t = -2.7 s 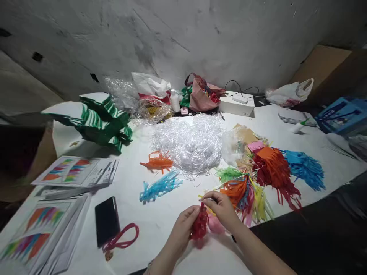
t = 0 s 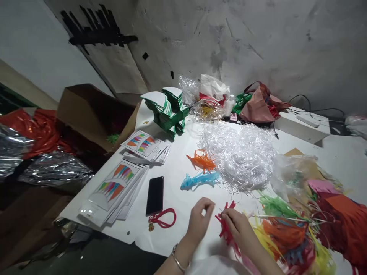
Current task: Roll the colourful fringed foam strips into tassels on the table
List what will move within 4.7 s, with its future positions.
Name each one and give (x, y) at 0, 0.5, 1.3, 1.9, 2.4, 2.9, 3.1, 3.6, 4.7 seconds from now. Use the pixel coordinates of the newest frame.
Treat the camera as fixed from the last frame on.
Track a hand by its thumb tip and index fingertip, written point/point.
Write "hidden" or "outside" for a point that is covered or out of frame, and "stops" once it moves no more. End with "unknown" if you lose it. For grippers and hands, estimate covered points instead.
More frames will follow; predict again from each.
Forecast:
red fringed tassel: (227, 226) (227, 225) (241, 201) stops
light blue fringed tassel: (200, 180) (204, 180) (236, 226) (245, 242) (256, 274) (254, 269) (254, 272) (245, 253) (239, 232)
left hand: (210, 203)/(212, 207) (188, 188)/(192, 186) (229, 242)/(236, 242) (245, 232)/(245, 230) (262, 249)/(260, 249) (257, 245)/(253, 246) (264, 255)/(256, 252) (248, 231)/(241, 231) (228, 197)/(227, 203)
right hand: (224, 215)/(220, 222) (225, 207)/(223, 215) (249, 224)/(246, 227) (264, 240)/(255, 241) (278, 260)/(265, 254) (266, 242)/(260, 244) (259, 239)/(263, 248) (261, 238)/(258, 252) (245, 220)/(244, 223)

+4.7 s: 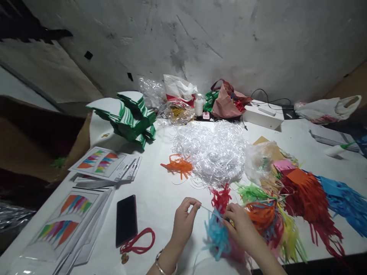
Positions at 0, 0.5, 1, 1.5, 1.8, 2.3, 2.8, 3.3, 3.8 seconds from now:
light blue fringed tassel: (217, 234) (202, 218) (205, 220) (250, 235) stops
orange fringed tassel: (178, 166) (178, 167) (179, 183) (220, 270) outside outside outside outside (221, 274)
left hand: (201, 203)/(201, 209) (165, 164)/(166, 170) (175, 177)/(172, 182) (225, 244)/(223, 241) (238, 253)/(234, 251) (242, 256)/(235, 253) (238, 257)/(236, 253) (243, 264)/(236, 258) (226, 242)/(221, 233)
right hand: (222, 220)/(221, 222) (203, 206)/(203, 216) (211, 207)/(208, 215) (230, 243)/(221, 236) (245, 253)/(236, 247) (250, 258)/(241, 251) (249, 260)/(238, 254) (240, 256)/(242, 259) (239, 241)/(245, 260)

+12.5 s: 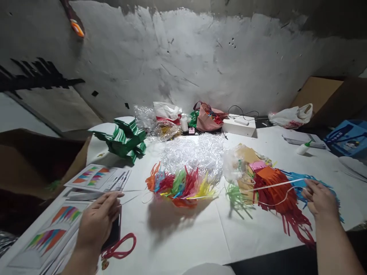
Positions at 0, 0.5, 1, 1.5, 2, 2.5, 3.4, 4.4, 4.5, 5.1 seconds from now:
orange fringed tassel: (153, 180) hidden hidden hidden (150, 193) (156, 198) (154, 197) (183, 200) (185, 204) hidden
multicoloured tassel garland on white string: (180, 187) (187, 196) (190, 198) (186, 199) (181, 193) (186, 206) (185, 204) (197, 211) (198, 213) (196, 207)
left hand: (121, 194)/(120, 196) (220, 225)/(226, 239) (208, 217)/(209, 231) (204, 235)/(209, 248) (123, 212)/(126, 219) (120, 210)/(126, 214) (126, 209)/(130, 214) (190, 251)/(194, 263) (185, 253)/(187, 264) (204, 233)/(214, 224)

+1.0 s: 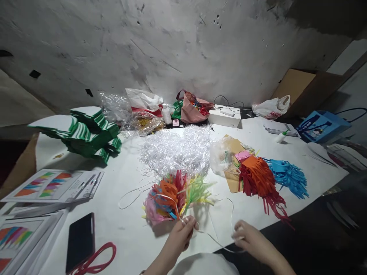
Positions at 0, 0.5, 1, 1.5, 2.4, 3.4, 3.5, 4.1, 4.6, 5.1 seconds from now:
orange fringed tassel: hidden hidden (124, 200) (132, 205) (129, 205) (166, 202) (169, 206) hidden hidden hidden
multicoloured tassel garland on white string: (175, 198) (171, 200) (164, 195) (170, 209) (168, 207) (183, 212) (184, 214) (181, 209) (180, 204) (172, 225)
left hand: (195, 216)/(196, 230) (191, 236)/(197, 246) (87, 230)/(94, 235) (81, 229)/(93, 230) (91, 226)/(98, 230) (175, 257)/(181, 268) (171, 260)/(174, 270) (191, 234)/(201, 224) (191, 214)/(193, 213) (176, 231)/(173, 236)
right hand: (235, 242)/(237, 247) (192, 217)/(195, 224) (220, 196)/(223, 197) (219, 206)/(221, 208) (223, 190)/(224, 201) (167, 233)/(173, 246) (167, 231)/(172, 240) (192, 197)/(193, 206) (199, 208)/(202, 223) (205, 204)/(210, 220)

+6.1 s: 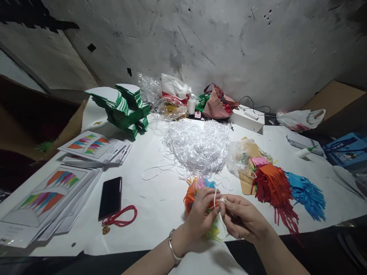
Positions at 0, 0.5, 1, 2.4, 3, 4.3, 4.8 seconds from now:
multicoloured tassel garland on white string: (202, 202) (206, 208) (185, 201) (196, 192) (200, 209) (160, 199) hidden
left hand: (217, 206)/(221, 199) (200, 204)/(203, 209) (183, 185)/(180, 196) unknown
right hand: (224, 200)/(222, 214) (313, 185)/(311, 190) unknown

